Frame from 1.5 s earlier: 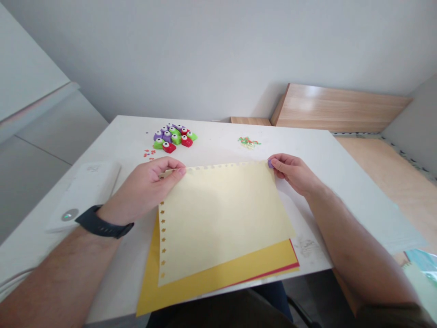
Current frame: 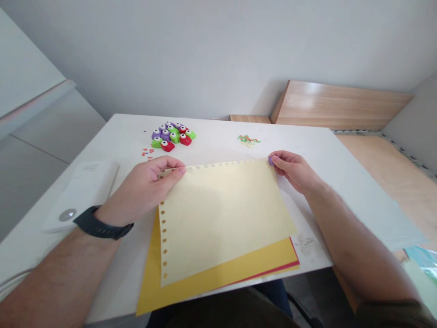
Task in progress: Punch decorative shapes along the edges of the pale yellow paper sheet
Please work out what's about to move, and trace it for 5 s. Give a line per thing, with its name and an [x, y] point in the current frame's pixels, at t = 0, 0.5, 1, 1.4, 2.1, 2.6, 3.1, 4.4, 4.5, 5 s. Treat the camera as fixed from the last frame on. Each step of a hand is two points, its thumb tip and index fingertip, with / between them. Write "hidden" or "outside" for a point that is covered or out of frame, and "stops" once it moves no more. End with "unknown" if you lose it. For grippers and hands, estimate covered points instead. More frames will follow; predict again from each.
pale yellow paper sheet with punched edges: [223, 210] [222, 211] [223, 211] [224, 210] [226, 212] [224, 210] [224, 209] [227, 236] [221, 239] [207, 245]
small purple craft punch: [271, 160] [271, 160] [270, 160] [270, 159] [270, 160] [271, 159] [274, 157] [259, 165] [256, 166] [251, 165]
left hand: [189, 173]/[185, 174] [188, 171]/[186, 174] [188, 174]/[186, 171] [188, 176]/[188, 172] [191, 177]/[189, 175] [190, 176]/[187, 174] [190, 174]/[185, 175] [193, 166]/[192, 176] [199, 172]/[197, 178] [209, 193]/[203, 201]
right hand: [271, 158]/[271, 161] [271, 158]/[271, 161] [269, 158]/[270, 161] [268, 158]/[270, 161] [267, 159]/[269, 160] [270, 156]/[270, 159] [275, 152]/[274, 156] [259, 167]/[256, 164] [256, 169]/[253, 166] [253, 162]/[250, 163]

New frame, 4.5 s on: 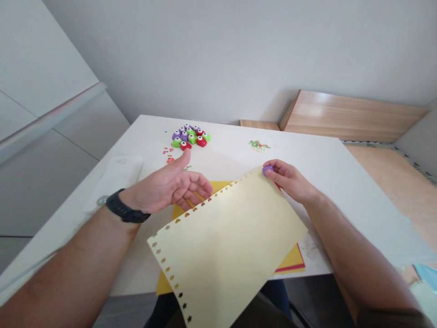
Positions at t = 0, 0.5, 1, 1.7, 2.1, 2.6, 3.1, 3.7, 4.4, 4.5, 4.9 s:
pale yellow paper sheet with punched edges: [231, 234] [219, 238] [218, 235] [218, 235] [221, 236] [220, 235] [223, 236] stops
small purple craft punch: [267, 169] [262, 168] [270, 159] [269, 153] [264, 161] [265, 163] [261, 169] [258, 172] stops
left hand: [219, 170]/[214, 176] [223, 191]/[217, 198] [220, 186]/[216, 191] [220, 184]/[216, 191] [223, 184]/[219, 191] [226, 189]/[223, 194] [228, 192]/[225, 199] stops
right hand: [267, 172]/[264, 169] [265, 165]/[261, 166] [274, 153]/[268, 160] [270, 148]/[268, 155] [261, 163]/[262, 160] [263, 169]/[261, 161] [262, 170]/[256, 165] [257, 176]/[253, 169] stops

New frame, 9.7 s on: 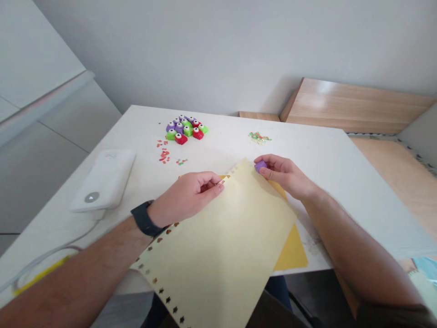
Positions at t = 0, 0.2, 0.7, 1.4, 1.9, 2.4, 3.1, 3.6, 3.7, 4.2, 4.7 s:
small purple craft punch: [260, 166] [260, 166] [261, 166] [259, 165] [257, 168] [257, 167] [256, 169] [256, 169] [256, 169] [258, 166] [263, 156]
right hand: [259, 170]/[254, 164] [258, 169]/[255, 163] [259, 168]/[254, 164] [258, 166]/[254, 163] [257, 168]/[250, 164] [255, 170]/[250, 165] [251, 174]/[251, 170] [251, 174]/[251, 170] [250, 174]/[251, 170] [256, 169]/[252, 164] [265, 154]/[262, 153]

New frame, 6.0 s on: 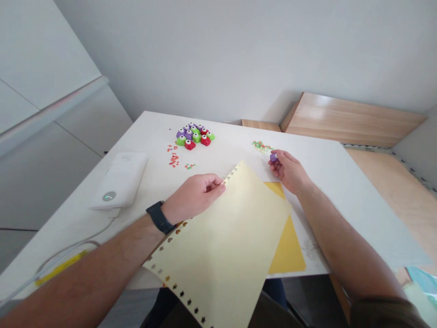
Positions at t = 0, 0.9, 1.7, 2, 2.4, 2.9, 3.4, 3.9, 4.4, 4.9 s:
small purple craft punch: [274, 158] [268, 153] [278, 154] [277, 154] [275, 155] [283, 160] [284, 163] stops
right hand: [276, 151]/[273, 154] [267, 149]/[265, 151] [278, 149]/[277, 152] [281, 148]/[278, 152] [278, 149]/[275, 153] [280, 152]/[279, 157] [278, 152]/[272, 153] [279, 153]/[272, 153] [279, 157]/[274, 157] [278, 157]/[274, 156]

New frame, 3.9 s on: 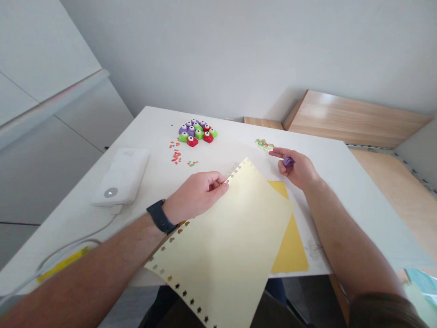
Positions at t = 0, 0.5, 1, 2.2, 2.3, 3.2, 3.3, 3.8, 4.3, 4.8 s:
small purple craft punch: [288, 162] [288, 165] [287, 163] [286, 166] [282, 171] [288, 163] [287, 163] stops
right hand: [283, 152]/[275, 152] [282, 156]/[278, 156] [282, 156]/[277, 154] [278, 157]/[274, 156] [273, 163]/[268, 162] [283, 154]/[280, 154] [283, 154]/[280, 154] [279, 154]/[275, 153] [280, 154]/[278, 152] [280, 153]/[277, 156]

